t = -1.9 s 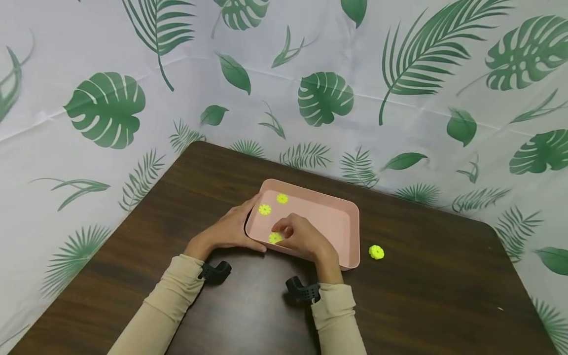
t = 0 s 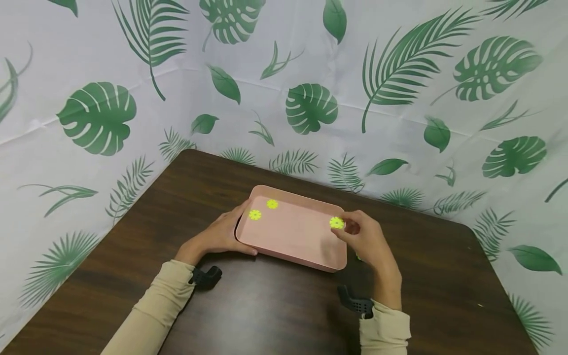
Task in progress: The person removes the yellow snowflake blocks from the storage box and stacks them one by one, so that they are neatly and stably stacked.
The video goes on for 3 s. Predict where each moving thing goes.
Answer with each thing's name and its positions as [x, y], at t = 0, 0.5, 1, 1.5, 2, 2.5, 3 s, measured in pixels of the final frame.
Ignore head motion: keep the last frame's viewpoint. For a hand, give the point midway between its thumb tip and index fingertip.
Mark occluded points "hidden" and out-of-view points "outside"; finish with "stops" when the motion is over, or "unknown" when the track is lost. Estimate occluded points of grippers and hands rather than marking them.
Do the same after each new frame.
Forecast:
yellow snowflake block: [336, 223] [378, 241] [367, 248] [366, 249] [365, 248] stops
right hand: [338, 227] [379, 242] [369, 250] [368, 251] [367, 249] [362, 245] [363, 244]

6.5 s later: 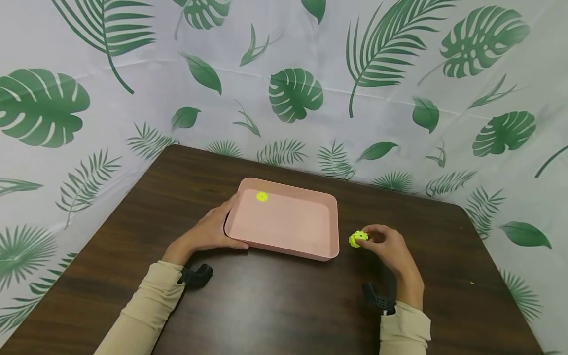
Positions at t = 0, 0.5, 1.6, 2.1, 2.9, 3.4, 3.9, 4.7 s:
yellow snowflake block: [262, 196] [262, 196] [262, 196] [262, 196] [262, 197] [263, 202] [263, 205] [306, 196]
right hand: [362, 237] [361, 237] [354, 211] [281, 186] [262, 200] [263, 203] [263, 206] [306, 198]

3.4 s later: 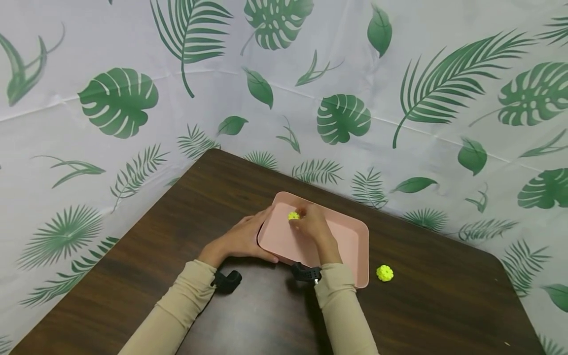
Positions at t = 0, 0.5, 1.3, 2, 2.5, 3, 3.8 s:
yellow snowflake block: [294, 216] [295, 220] [343, 217] [395, 264] [392, 266] [390, 267] hidden
right hand: [296, 218] [296, 222] [345, 220] [397, 266] [394, 267] [393, 268] [377, 240]

